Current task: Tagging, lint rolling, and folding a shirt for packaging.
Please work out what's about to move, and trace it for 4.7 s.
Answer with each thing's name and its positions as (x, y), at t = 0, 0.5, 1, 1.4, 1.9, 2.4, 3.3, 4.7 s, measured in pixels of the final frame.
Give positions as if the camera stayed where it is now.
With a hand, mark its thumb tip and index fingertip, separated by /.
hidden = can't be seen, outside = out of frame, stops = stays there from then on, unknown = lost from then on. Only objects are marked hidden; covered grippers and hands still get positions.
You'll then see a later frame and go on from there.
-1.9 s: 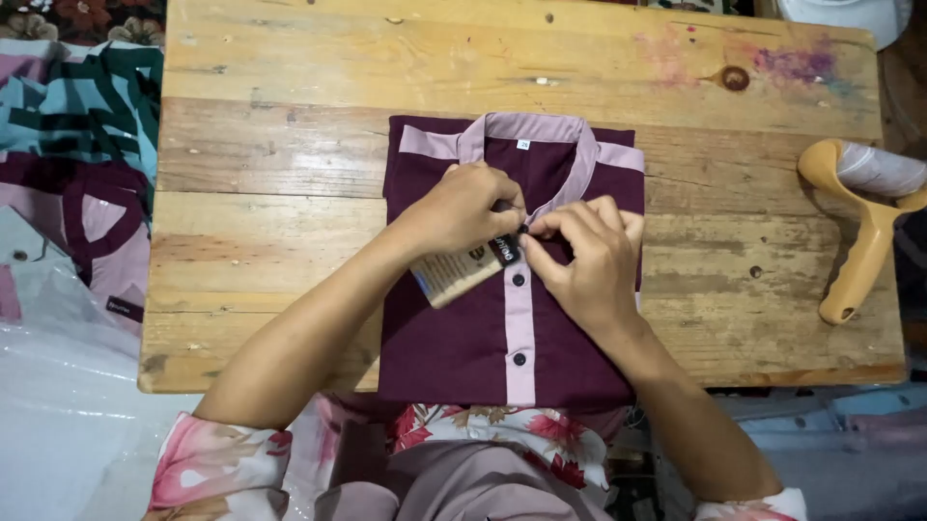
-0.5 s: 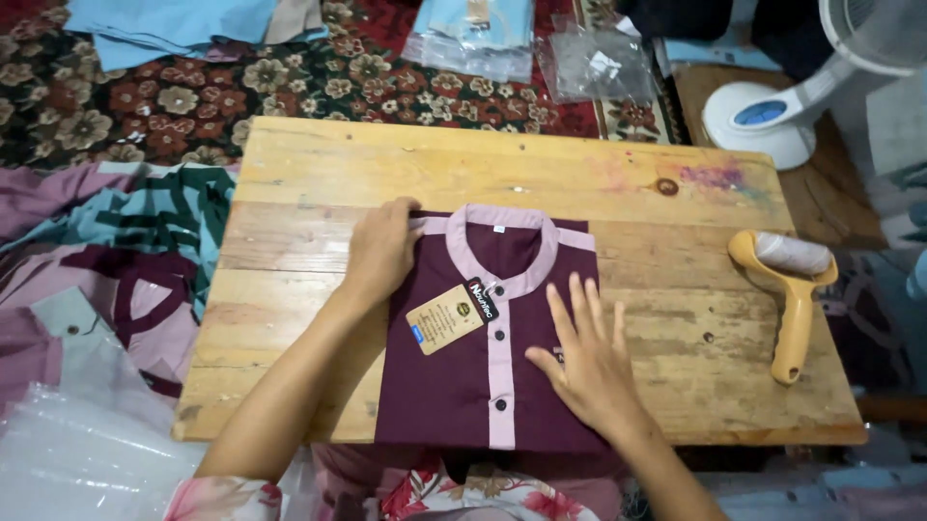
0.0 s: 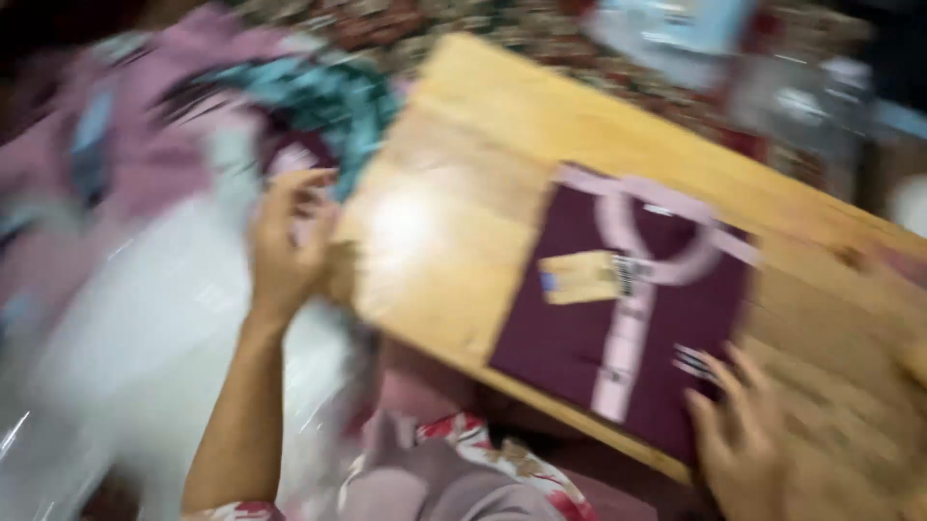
maroon shirt with pink trim: (626, 311) (626, 311) (626, 311) (626, 311) (626, 311) (631, 321) (742, 393) (742, 393)
clear plastic bag: hidden (216, 454) (262, 444) (219, 440) (190, 308) (431, 260) (546, 276) (539, 249)
left hand: (329, 216)/(328, 174) (108, 466)/(84, 462) (152, 483)/(152, 490) (90, 471)/(101, 479) (139, 356)/(118, 361) (538, 150)/(541, 153) (643, 205)/(639, 189) (621, 282)/(651, 258)
right hand: (688, 403)/(706, 362) (506, 406)/(483, 389) (334, 424)/(324, 422) (346, 435)/(331, 431) (456, 431)/(438, 417) (693, 265)/(726, 214) (690, 250)/(724, 187) (566, 351)/(577, 328)

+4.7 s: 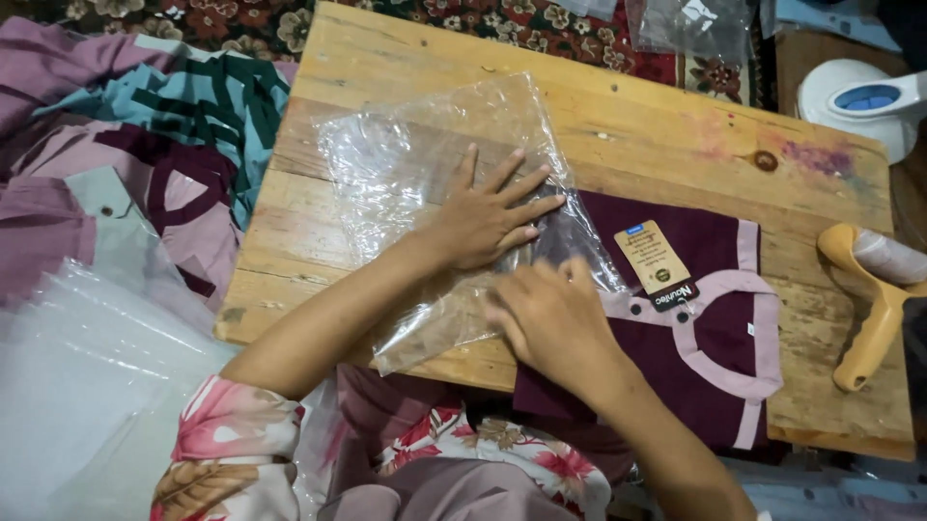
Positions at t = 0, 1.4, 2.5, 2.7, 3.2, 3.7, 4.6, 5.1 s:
maroon shirt with pink trim: (652, 321) (652, 321) (652, 321) (652, 321) (650, 319) (676, 326) (653, 369) (628, 394)
clear plastic bag: (442, 217) (480, 237) (378, 221) (388, 210) (377, 210) (377, 210) (371, 195) (399, 153)
left hand: (535, 230)/(560, 199) (330, 228)/(335, 217) (447, 297)/(446, 226) (440, 285)/(447, 210) (515, 393)/(589, 382) (560, 303)/(562, 287) (379, 329)/(376, 323) (430, 283)/(434, 254)
right hand: (489, 314)/(495, 288) (662, 304)/(661, 292) (499, 311)/(497, 294) (495, 316)/(515, 287) (653, 450)/(672, 356) (710, 355)/(715, 350) (692, 402)/(716, 399) (705, 471)/(707, 473)

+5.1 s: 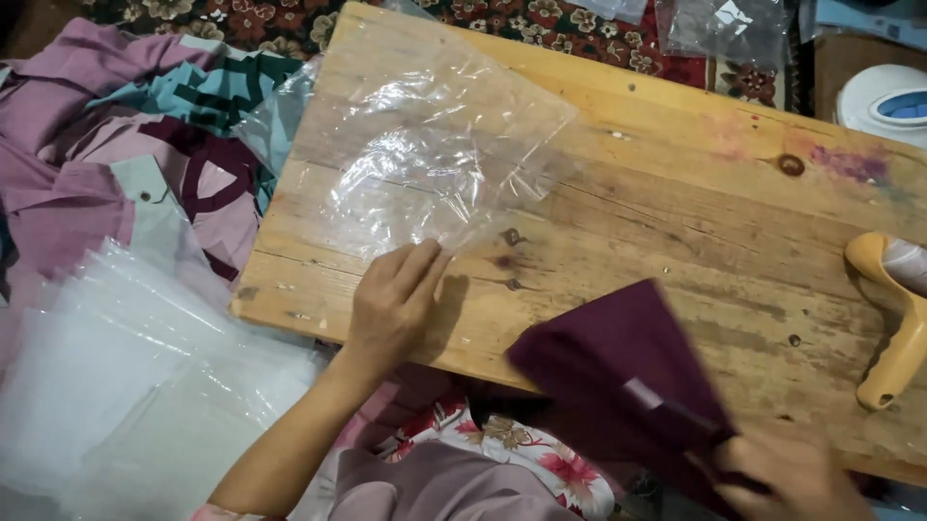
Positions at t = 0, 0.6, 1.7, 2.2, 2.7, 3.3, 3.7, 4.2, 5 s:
maroon shirt with pink trim: (637, 391) (588, 387) (656, 411) (619, 345) (605, 337) (611, 293) (586, 265) (575, 268) (593, 247)
clear plastic bag: (413, 145) (463, 155) (553, 210) (546, 218) (532, 246) (594, 261) (585, 253) (575, 256) (590, 253)
left hand: (441, 274)/(445, 245) (505, 328)/(530, 301) (511, 345)/(541, 325) (601, 365)/(628, 366) (406, 292)/(409, 258) (520, 288)/(568, 288) (510, 277)/(575, 280) (512, 286)/(572, 294) (411, 283)/(409, 228)
right hand: (716, 471)/(718, 473) (700, 452)/(667, 444) (735, 430)/(700, 371) (637, 392)/(636, 327) (655, 347)/(654, 301) (647, 286)/(644, 263) (601, 333)/(580, 275) (551, 381)/(540, 335) (565, 383)/(540, 334)

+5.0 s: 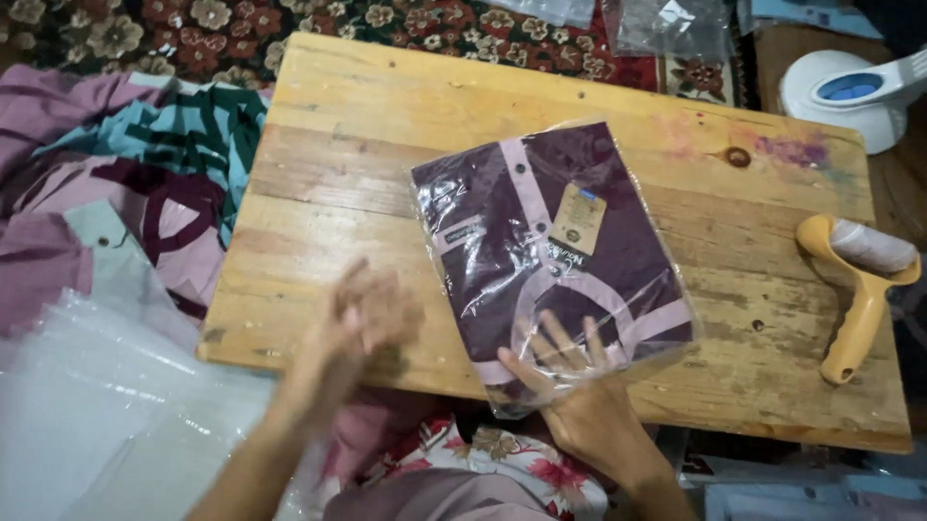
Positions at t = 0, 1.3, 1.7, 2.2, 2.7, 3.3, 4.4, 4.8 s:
clear plastic bag: (547, 266) (535, 266) (533, 267) (524, 270) (528, 260) (530, 279) stops
left hand: (371, 316)/(368, 259) (519, 213)/(509, 162) (519, 236)/(513, 167) (461, 433)/(433, 386) (442, 381)/(445, 382) (428, 405)/(422, 407) (467, 414)/(485, 348) (502, 304)/(522, 232)
right hand: (540, 395)/(509, 350) (566, 191)/(560, 142) (569, 249)/(569, 194) (592, 393)/(600, 386) (598, 381)/(602, 375) (601, 442)/(637, 422) (643, 427)/(648, 426) (631, 278)/(642, 219)

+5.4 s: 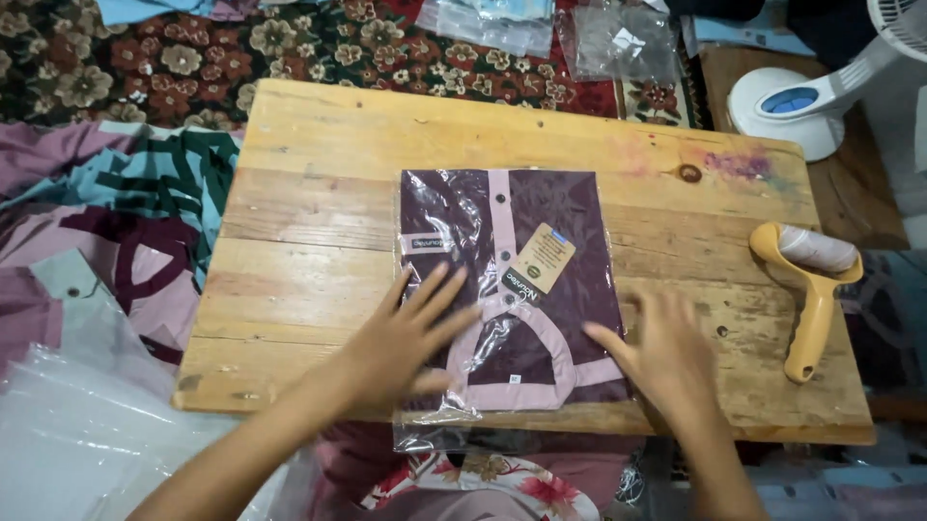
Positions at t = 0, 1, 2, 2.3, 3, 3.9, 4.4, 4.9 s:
maroon shirt with pink trim: (507, 287) (536, 259) (525, 272) stops
clear plastic bag: (507, 304) (535, 273) (525, 280) (520, 278) (519, 283) (528, 274) stops
left hand: (463, 379)/(482, 301) (458, 178)/(433, 103) (415, 398)/(418, 397) (408, 395)/(414, 394) (404, 404)/(406, 400) (444, 349)/(460, 322) (461, 391)/(459, 322) (431, 352)/(423, 338)
right hand: (583, 325)/(620, 296) (414, 414)/(407, 392) (533, 437)/(532, 382) (532, 419)/(535, 411) (613, 442)/(627, 440) (579, 382)/(568, 347) (560, 402)/(577, 347) (560, 411)/(582, 363)

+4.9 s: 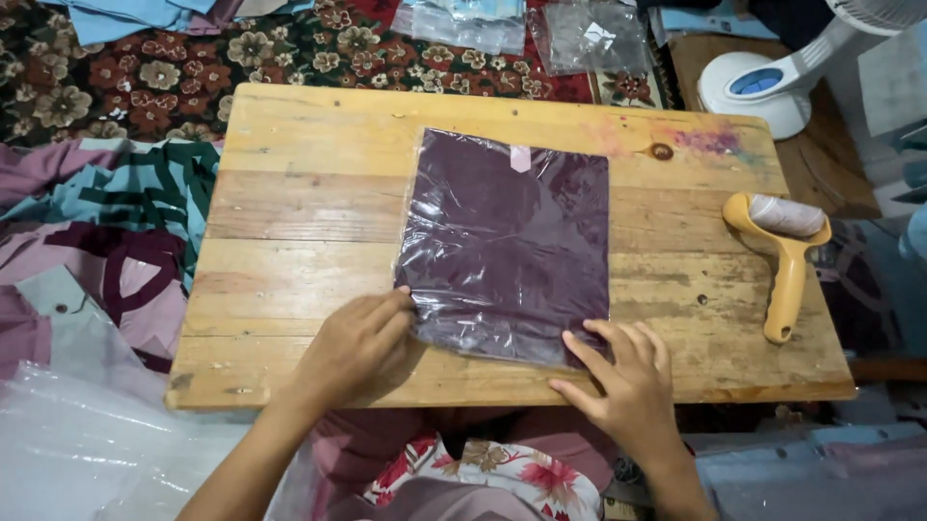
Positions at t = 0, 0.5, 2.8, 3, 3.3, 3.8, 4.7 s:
pink shirt with maroon trim: (123, 289) (123, 289) (123, 289) (123, 289) (123, 289) (152, 312) outside
left hand: (419, 335)/(409, 321) (397, 307)/(296, 192) outside (454, 493)/(477, 477) (189, 378)/(200, 366) (216, 278)/(204, 299) outside
right hand: (550, 385)/(569, 337) (594, 249)/(583, 246) outside unknown

